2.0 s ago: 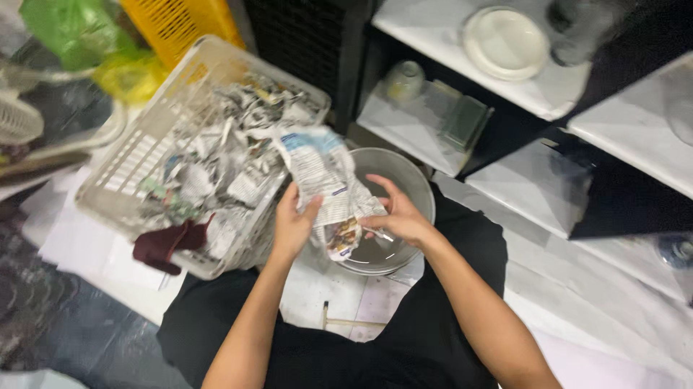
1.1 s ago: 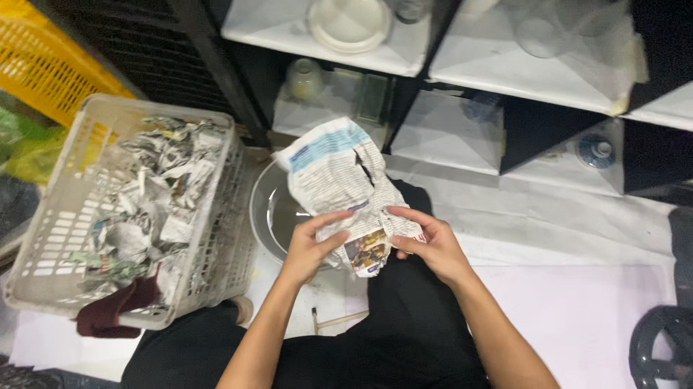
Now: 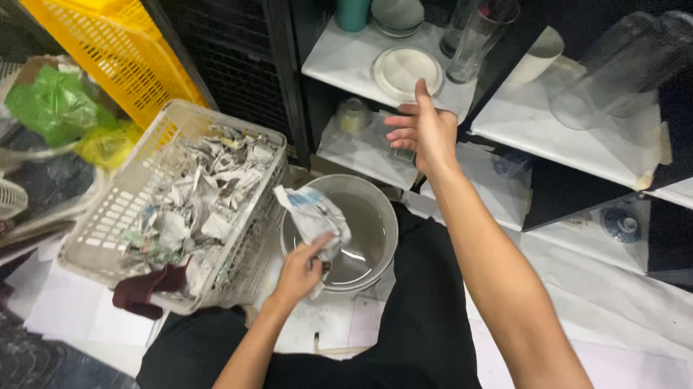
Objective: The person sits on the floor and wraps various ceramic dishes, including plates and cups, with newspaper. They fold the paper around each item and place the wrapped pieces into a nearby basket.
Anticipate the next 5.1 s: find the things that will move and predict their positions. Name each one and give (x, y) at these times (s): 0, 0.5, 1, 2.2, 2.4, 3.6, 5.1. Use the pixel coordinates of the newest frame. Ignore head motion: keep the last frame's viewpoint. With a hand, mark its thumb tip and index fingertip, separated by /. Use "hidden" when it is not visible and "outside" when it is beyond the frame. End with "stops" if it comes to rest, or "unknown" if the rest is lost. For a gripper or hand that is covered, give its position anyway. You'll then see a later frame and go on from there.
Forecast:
newspaper sheet with blue stripe: (316, 221) (333, 243) (314, 238) (256, 214) (255, 213) (292, 214) (289, 215)
small white plate: (407, 73) (397, 91) (321, 174) (282, 223) (278, 225) (302, 224) (289, 227)
left hand: (315, 266)/(330, 234) (336, 277)/(348, 248) (307, 246)/(276, 204) (274, 231)/(276, 218) (269, 232)/(267, 217) (276, 227)/(283, 217) (287, 234)/(298, 223)
right hand: (424, 83)/(401, 110) (406, 102)/(392, 117) (336, 190)/(328, 197) (310, 249)/(306, 225) (313, 229)/(307, 208) (307, 231)/(308, 215) (310, 270)/(310, 204)

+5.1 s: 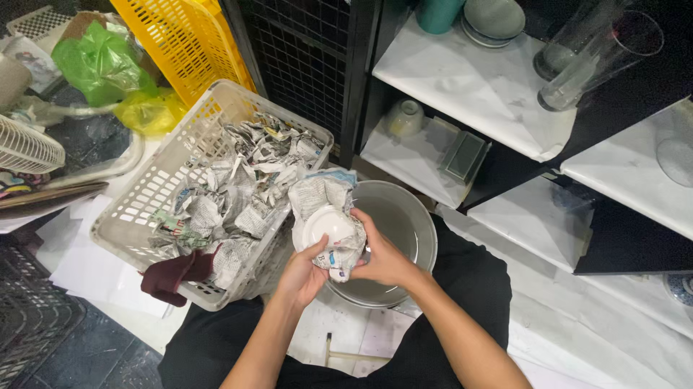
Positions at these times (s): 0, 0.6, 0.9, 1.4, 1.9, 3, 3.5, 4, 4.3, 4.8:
newspaper sheet with blue stripe: (328, 216) (343, 228) (343, 240) (340, 246) (341, 241) (341, 236) (341, 238) (351, 233) (343, 241) (338, 234)
left hand: (324, 236)/(335, 225) (332, 247)/(319, 215) (332, 246)/(326, 227) (329, 249)/(326, 252) (329, 248)/(335, 247) (330, 246)/(339, 242) (327, 247)/(337, 243) (331, 240)/(339, 229) (332, 242)/(336, 226) (313, 230)/(319, 208)
right hand: (342, 277)/(353, 208) (340, 257)/(365, 250) (337, 263)/(353, 236) (334, 257)/(355, 257) (336, 251)/(344, 222) (365, 223)/(359, 221) (360, 225)/(355, 223) (391, 206)/(391, 202) (357, 245)/(360, 241) (319, 280)/(322, 266)

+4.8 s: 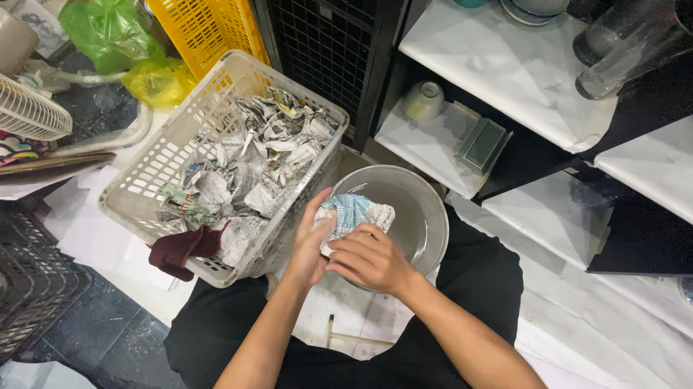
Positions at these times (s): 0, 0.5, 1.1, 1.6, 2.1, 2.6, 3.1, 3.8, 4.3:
newspaper sheet with blue stripe: (352, 219) (344, 223) (352, 226) (334, 241) (198, 228) (176, 230) (208, 249) (187, 237) (187, 237)
narrow newspaper piece: hidden hidden hidden hidden hidden (232, 171) (232, 171) (232, 171) (196, 158)
left hand: (326, 213)/(332, 192) (328, 214)/(324, 192) (370, 260)/(361, 213) (345, 230)/(329, 239) (250, 199)/(244, 185) (231, 216)/(227, 207) (240, 226)/(239, 225) (238, 209)/(221, 193) (218, 185)/(208, 172)
right hand: (330, 264)/(335, 251) (358, 214)/(365, 190) (369, 213)/(360, 206) (366, 228)/(346, 217) (282, 206)/(289, 210) (223, 192)/(222, 195) (236, 222)/(233, 217) (237, 204)/(232, 199) (251, 197)/(245, 199)

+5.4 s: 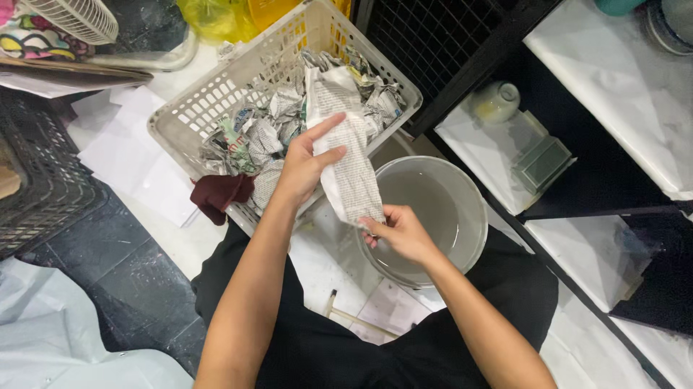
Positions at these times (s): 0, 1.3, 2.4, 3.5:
narrow newspaper piece: (343, 146) (306, 149) (250, 189) (292, 130)
left hand: (347, 152)/(344, 115) (298, 194)/(302, 161) (303, 182)/(302, 164) (286, 151)/(277, 132)
right hand: (362, 223)/(360, 226) (320, 121)/(314, 112) (308, 126)/(287, 91) (306, 131)/(293, 123)

